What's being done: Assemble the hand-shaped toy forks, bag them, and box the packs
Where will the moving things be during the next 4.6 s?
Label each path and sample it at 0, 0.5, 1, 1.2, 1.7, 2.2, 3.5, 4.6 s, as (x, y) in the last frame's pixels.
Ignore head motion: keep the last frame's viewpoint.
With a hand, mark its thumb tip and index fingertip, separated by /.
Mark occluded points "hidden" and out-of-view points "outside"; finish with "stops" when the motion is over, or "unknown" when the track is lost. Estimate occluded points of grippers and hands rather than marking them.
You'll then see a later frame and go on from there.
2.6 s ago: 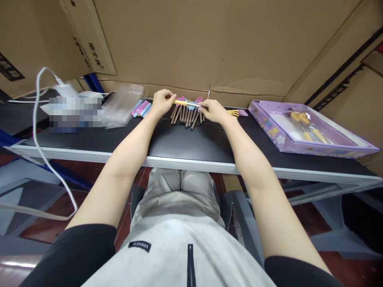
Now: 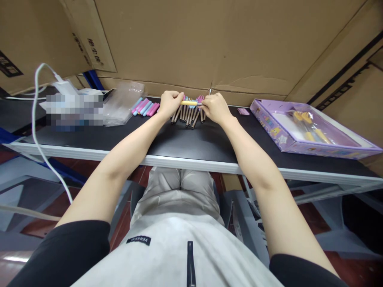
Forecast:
yellow hand-shaped telescopic toy fork: (200, 104) (205, 106) (212, 108) (216, 112) (214, 112) (214, 113) (217, 114) (208, 100)
left hand: (182, 93)/(176, 101) (196, 115)/(197, 115) (186, 102)/(186, 107) (172, 105)/(173, 107) (169, 112)/(170, 111) (169, 114)/(170, 113) (169, 114)/(170, 113) (195, 108)/(190, 113)
right hand: (199, 106)/(198, 109) (203, 102)/(201, 106) (212, 108)/(205, 108) (218, 113)/(210, 111) (219, 113)/(210, 108) (222, 117)/(217, 112) (220, 116)/(213, 115) (198, 106)/(193, 106)

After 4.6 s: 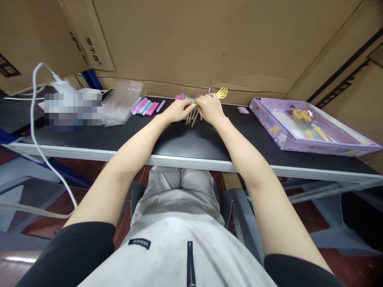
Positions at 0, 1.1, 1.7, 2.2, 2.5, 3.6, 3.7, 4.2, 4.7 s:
yellow hand-shaped telescopic toy fork: (207, 99) (199, 100) (200, 100) (201, 97) (200, 95) (202, 93) (202, 91) (200, 93) (196, 95)
left hand: (194, 107)/(189, 112) (188, 105)/(186, 108) (186, 107)/(186, 107) (189, 104)/(187, 106) (188, 102)/(186, 104) (163, 99)/(159, 102) (164, 98)/(160, 101) (184, 98)/(183, 102) (184, 100)/(183, 102)
right hand: (197, 104)/(193, 105) (211, 99)/(208, 90) (204, 96)/(205, 99) (204, 84)/(204, 97) (206, 79)/(205, 94) (235, 77)/(235, 91) (234, 77)/(232, 91) (210, 76)/(209, 91) (202, 77)/(202, 92)

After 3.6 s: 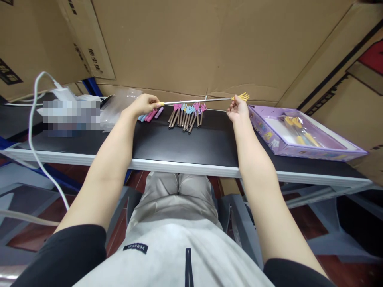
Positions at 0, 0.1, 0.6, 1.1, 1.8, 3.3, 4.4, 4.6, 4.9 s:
left hand: (161, 105)/(157, 108) (161, 105)/(158, 108) (182, 105)/(180, 109) (182, 106)/(180, 109) (170, 102)/(170, 105) (183, 111)/(179, 115) (157, 98)/(157, 102) (157, 100)/(157, 104) (159, 101)/(159, 104)
right hand: (229, 86)/(230, 99) (228, 87)/(227, 99) (206, 85)/(205, 98) (199, 86)/(198, 100) (217, 79)/(210, 93) (196, 85)/(199, 98) (244, 86)/(240, 93) (239, 80)/(235, 96) (234, 78)/(231, 96)

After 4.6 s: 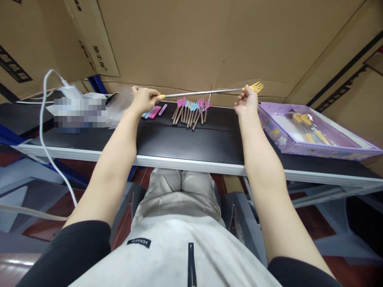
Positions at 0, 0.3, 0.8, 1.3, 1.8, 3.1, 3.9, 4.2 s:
yellow hand-shaped telescopic toy fork: (205, 92) (204, 92) (198, 101) (197, 103) (190, 100) (199, 104) (216, 113) (217, 114)
left hand: (161, 98)/(161, 102) (163, 98)/(163, 101) (190, 110)/(183, 115) (192, 111)/(186, 116) (190, 107)/(183, 113) (202, 112)/(194, 116) (184, 112)/(182, 117) (184, 112)/(183, 117)
right hand: (245, 76)/(241, 93) (240, 74)/(236, 92) (199, 85)/(205, 98) (197, 84)/(203, 99) (189, 93)/(193, 86) (194, 96)/(195, 97) (214, 115)/(212, 110) (216, 114)/(215, 112)

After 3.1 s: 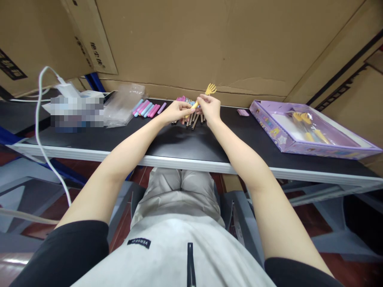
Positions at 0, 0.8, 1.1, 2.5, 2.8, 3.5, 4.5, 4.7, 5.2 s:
yellow hand-shaped telescopic toy fork: (199, 102) (215, 112) (216, 112) stops
left hand: (202, 111)/(194, 114) (183, 111)/(181, 116) (183, 111)/(182, 116) (182, 115)/(182, 118) (164, 103)/(166, 104) unknown
right hand: (194, 94)/(195, 95) (214, 113)/(212, 109) (216, 113)/(214, 110) (216, 113)/(217, 110) (215, 112)/(215, 111) (215, 113)/(214, 112) stops

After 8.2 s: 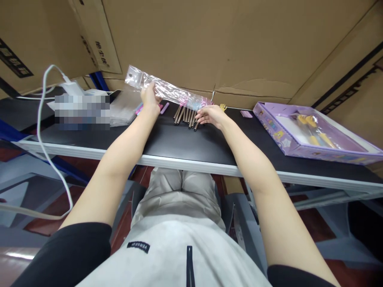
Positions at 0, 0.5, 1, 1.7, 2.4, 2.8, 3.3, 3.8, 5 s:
yellow hand-shaped telescopic toy fork: (223, 112) (223, 112) (223, 112) (223, 112) (224, 117) (227, 117) (228, 114) (225, 106) (206, 113)
long clear plastic bag: (169, 92) (169, 97) (170, 100) (164, 108) (163, 109) (163, 109) (163, 109) (162, 109) (153, 105)
left hand: (153, 76)/(155, 82) (150, 82)/(153, 85) (151, 76)/(152, 82) (178, 110)/(183, 112) (177, 111)/(180, 115) (177, 111)/(181, 115) (177, 112)/(180, 115) (176, 112)/(179, 115) (175, 113)/(177, 111)
right hand: (197, 115)/(198, 112) (201, 113)/(201, 109) (202, 112)/(203, 109) (222, 100)/(221, 99) (221, 120)/(226, 115) (227, 121)/(231, 116) (228, 118)/(235, 112) (232, 111)/(231, 110) (208, 112)/(215, 109)

